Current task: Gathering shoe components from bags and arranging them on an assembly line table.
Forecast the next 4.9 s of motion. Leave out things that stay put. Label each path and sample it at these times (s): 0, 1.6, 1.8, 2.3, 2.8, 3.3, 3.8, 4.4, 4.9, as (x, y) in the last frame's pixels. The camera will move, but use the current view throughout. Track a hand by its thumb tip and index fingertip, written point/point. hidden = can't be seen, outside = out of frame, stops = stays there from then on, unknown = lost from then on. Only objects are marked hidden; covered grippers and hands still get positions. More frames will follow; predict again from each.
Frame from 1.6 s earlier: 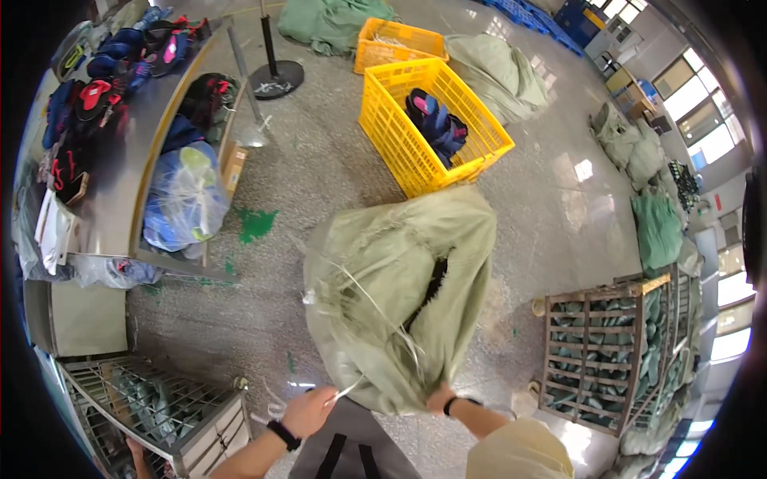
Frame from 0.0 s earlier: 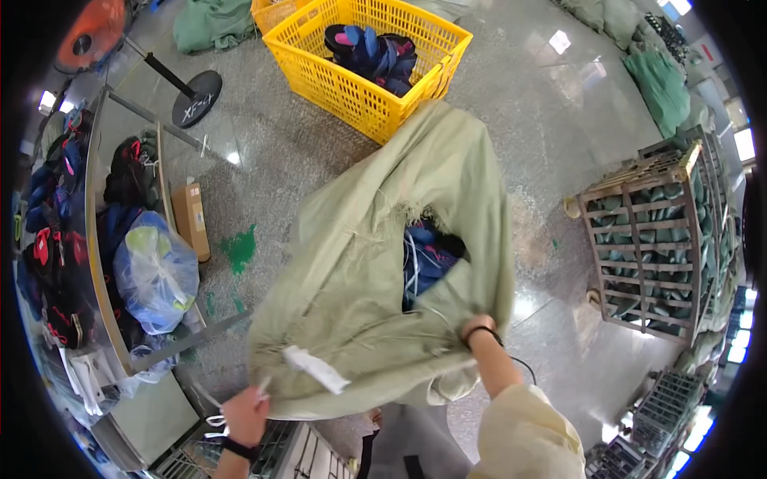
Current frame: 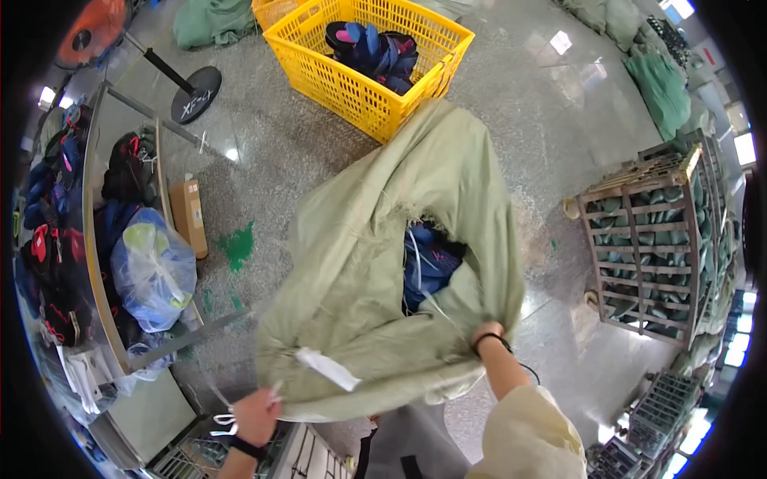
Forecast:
pale green woven sack: (389, 275) (363, 336) (115, 396) stops
strung bundle of blue shoe uppers: (429, 263) (632, 265) hidden hidden (44, 305) (46, 276) (63, 255) (52, 252) (53, 261)
stack of blue shoe uppers: hidden hidden hidden hidden hidden (60, 351) (60, 351) (75, 338) (84, 334)
white tie string: (228, 419) (253, 429) (272, 427) (126, 384) (113, 412) (79, 326) (86, 311) (64, 289) (87, 330)
left hand: (276, 403)/(272, 403) (305, 418)/(303, 416) (311, 410)/(313, 399) (128, 385)/(120, 370) (106, 399)/(107, 397) (79, 310)/(78, 321) (85, 294)/(87, 296) (62, 268)/(69, 283) (84, 305)/(84, 311)
right hand: (478, 335)/(479, 334) (710, 236)/(700, 210) unknown

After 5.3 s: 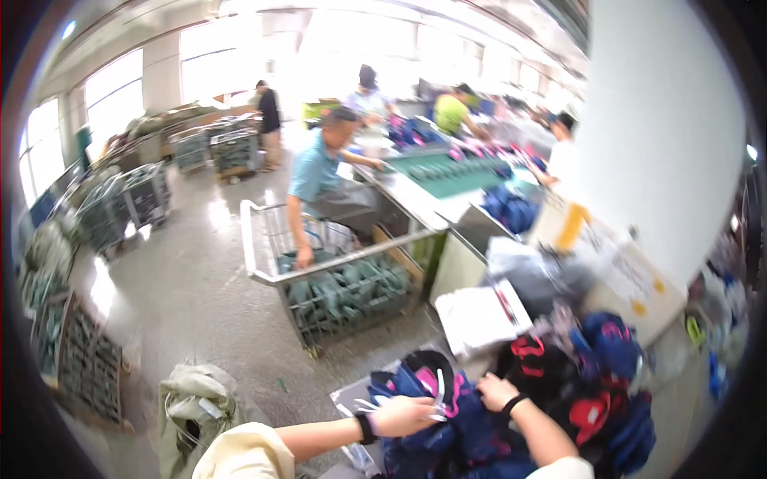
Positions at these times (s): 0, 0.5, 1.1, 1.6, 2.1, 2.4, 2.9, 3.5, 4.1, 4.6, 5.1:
strung bundle of blue shoe uppers: (473, 431) (485, 449) (489, 469) (477, 473) (480, 473) (474, 478) (485, 471) (489, 468) (500, 468) (492, 468) (504, 459)
stack of blue shoe uppers: (400, 417) (411, 423) (425, 430) (415, 430) (418, 428) (415, 429) (417, 426) (417, 424) (425, 422) (427, 423) (432, 421)
white tie string: (434, 410) (415, 380) (453, 411) (421, 394) (416, 404) (417, 405) (454, 413) (456, 415) (471, 415) (472, 412) (480, 419)
left hand: (434, 424)/(434, 416) (454, 409)/(455, 399) (439, 422)/(449, 411) (452, 430)/(443, 423) (457, 432)/(455, 425) (460, 427)/(460, 420) (461, 431)/(454, 430) (460, 432)/(461, 430) (471, 429)/(465, 430) (468, 430)/(475, 429) (471, 431)/(476, 432)
right hand: (483, 397)/(479, 391) (513, 424)/(513, 425) (496, 474)/(504, 470) (478, 447)/(476, 446) (470, 437)/(465, 435) (461, 437)/(470, 430) (469, 435)/(477, 428) (479, 423)/(479, 426) (505, 416)/(498, 422) (487, 430)/(489, 432) (500, 431)/(500, 447)

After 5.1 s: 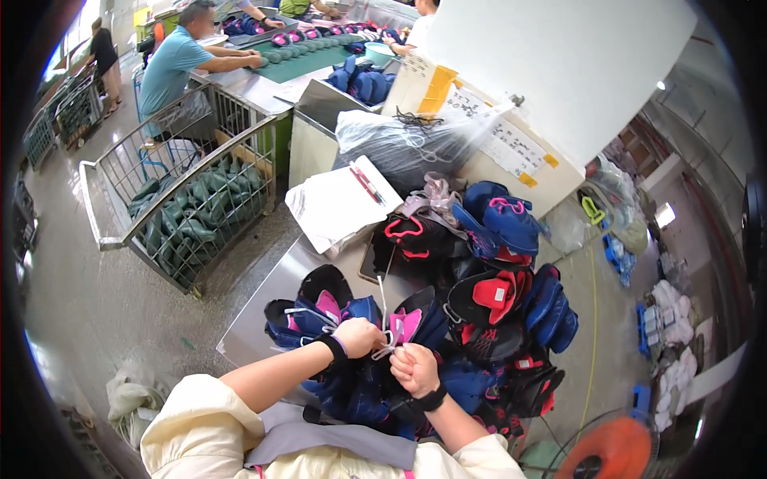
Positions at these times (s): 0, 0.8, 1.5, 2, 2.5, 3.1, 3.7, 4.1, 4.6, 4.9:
strung bundle of blue shoe uppers: (425, 371) (421, 378) (417, 380) (418, 370) (414, 375) (417, 383) (445, 379) (435, 372) (441, 386) (464, 369)
stack of blue shoe uppers: (330, 347) (336, 344) (334, 346) (339, 339) (335, 338) (339, 346) (320, 343) (342, 338) (334, 315) (334, 315)
white tie string: (381, 329) (386, 322) (384, 324) (391, 327) (387, 314) (346, 266) (258, 244) (391, 264) (484, 346) (492, 351)
left hand: (376, 345)/(382, 344) (390, 350)/(394, 348) (387, 350)/(388, 348) (399, 348)/(398, 348) (398, 340)/(397, 335) (357, 264)/(356, 277) (275, 252)/(283, 259) (389, 280)/(395, 283) (477, 379)/(481, 364) (490, 375)/(495, 352)
right hand: (408, 343)/(415, 360) (410, 332)/(415, 322) (406, 331)/(408, 338) (488, 307)/(480, 334) (394, 343)/(394, 338) (448, 330)/(443, 340) (526, 339)/(510, 344) (507, 338)/(493, 349) (514, 350)/(499, 367) (550, 362)/(530, 380)

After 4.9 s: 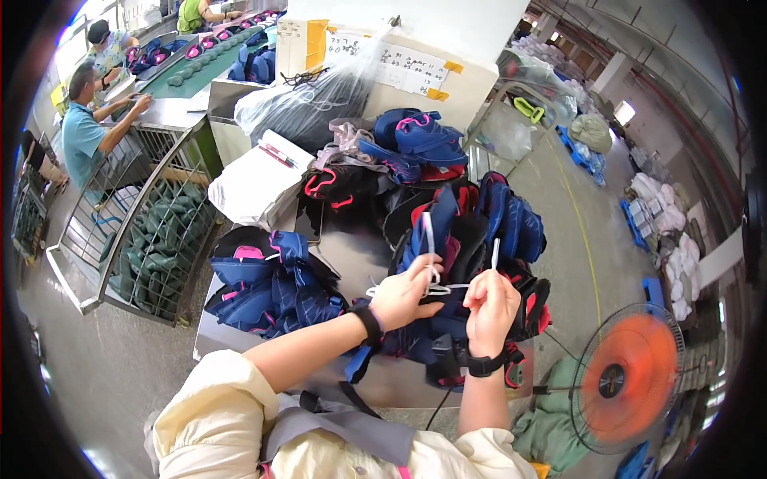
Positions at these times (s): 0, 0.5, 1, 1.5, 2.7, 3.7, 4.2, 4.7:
strung bundle of blue shoe uppers: (431, 305) (433, 298) (427, 300) (404, 293) stops
stack of blue shoe uppers: (273, 285) (273, 285) (273, 285) (273, 285) (262, 296) (266, 290) (263, 327) (178, 261)
white tie string: (431, 275) (391, 284) (391, 260) (279, 353) (154, 269) (177, 288) (194, 312) (122, 268)
left hand: (440, 303)/(435, 276) (447, 296)/(442, 275) (413, 282)/(410, 262) (330, 344)/(347, 329) (203, 274)/(192, 245) (218, 325)/(240, 283) (211, 345)/(222, 324) (142, 287)/(137, 275)
right hand: (497, 271)/(480, 298) (472, 301)/(461, 327) (528, 309)/(532, 296) (359, 319)/(368, 298) (311, 341)/(344, 328) (286, 318)/(299, 274) (275, 375)/(279, 366) (151, 340)/(166, 288)

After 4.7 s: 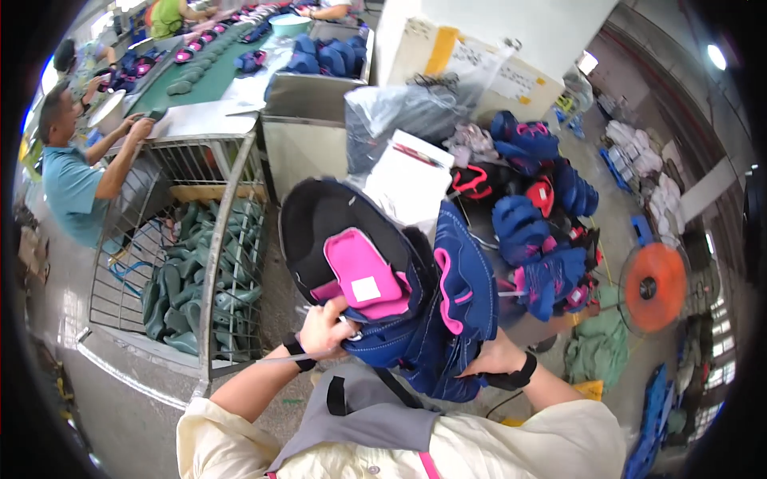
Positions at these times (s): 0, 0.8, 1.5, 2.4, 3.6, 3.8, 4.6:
strung bundle of blue shoe uppers: (537, 257) (537, 257) hidden hidden (536, 258) (532, 273) (540, 277)
stack of blue shoe uppers: (389, 287) (252, 119) (258, 42) (281, 82) hidden hidden hidden
white tie string: (306, 329) (181, 132) (202, 50) (274, 58) (492, 207) (458, 231) (539, 205)
left hand: (354, 338)/(358, 326) (224, 145)/(219, 125) (228, 43)/(233, 39) (269, 51)/(269, 54) (478, 201)/(483, 203) (481, 255)/(484, 252) (542, 209)/(537, 214)
right hand: (456, 376)/(455, 315) (292, 130)/(290, 105) (265, 39)/(280, 28) (301, 79)/(302, 76) (456, 285)/(478, 274) (472, 311)/(479, 306) (595, 327)/(591, 326)

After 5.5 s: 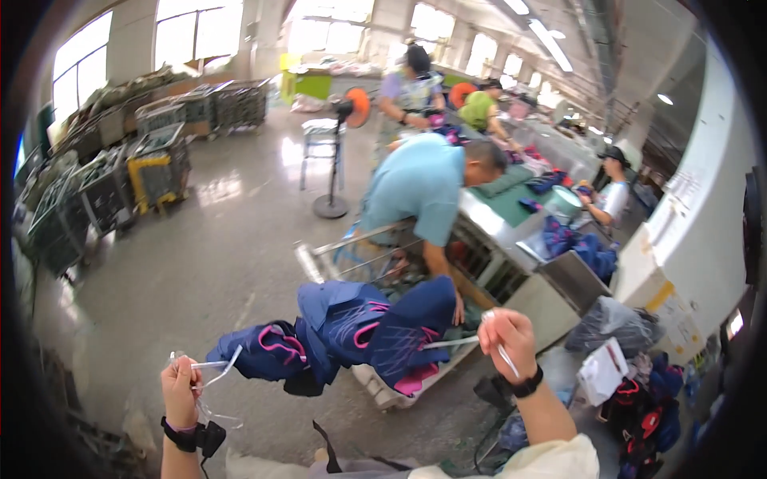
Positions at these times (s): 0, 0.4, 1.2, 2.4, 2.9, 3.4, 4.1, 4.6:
strung bundle of blue shoe uppers: (342, 333) (216, 317) (199, 212) (246, 133) (280, 107) (306, 102) (366, 105) (405, 86)
white tie string: (204, 389) (161, 384) hidden hidden hidden hidden hidden (398, 94)
left hand: (182, 354)/(191, 376) (145, 361)/(155, 377) (165, 241)/(168, 241) (217, 169)/(215, 172) (255, 123)/(253, 127) (276, 122)/(273, 122) (340, 121)/(340, 122) (398, 96)/(400, 97)
right hand: (502, 313)/(498, 339) (290, 281)/(298, 294) (238, 232)/(245, 234) (257, 128)/(261, 133) (285, 113)/(288, 114) (303, 98)/(305, 100) (360, 96)/(359, 97) (410, 85)/(410, 86)

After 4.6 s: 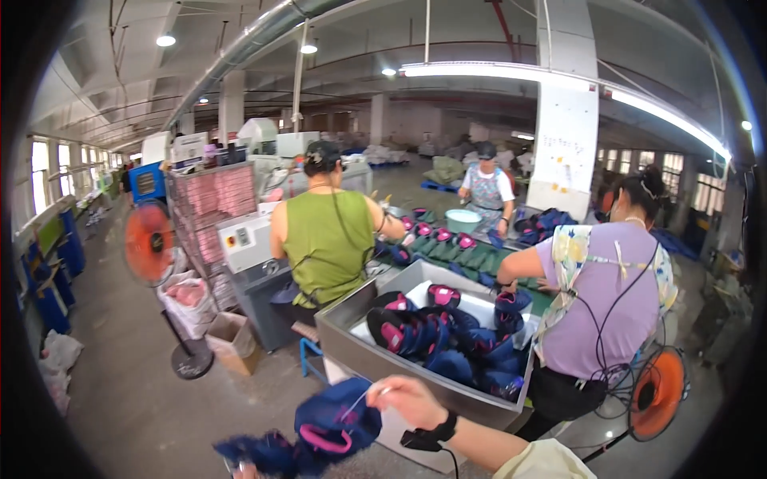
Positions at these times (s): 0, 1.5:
strung bundle of blue shoe uppers: (312, 433) (423, 284)
white tie string: (236, 465) (372, 383)
left hand: (256, 466)/(257, 461) (378, 426)/(382, 425)
right hand: (390, 398)/(385, 403) (377, 457)/(381, 472)

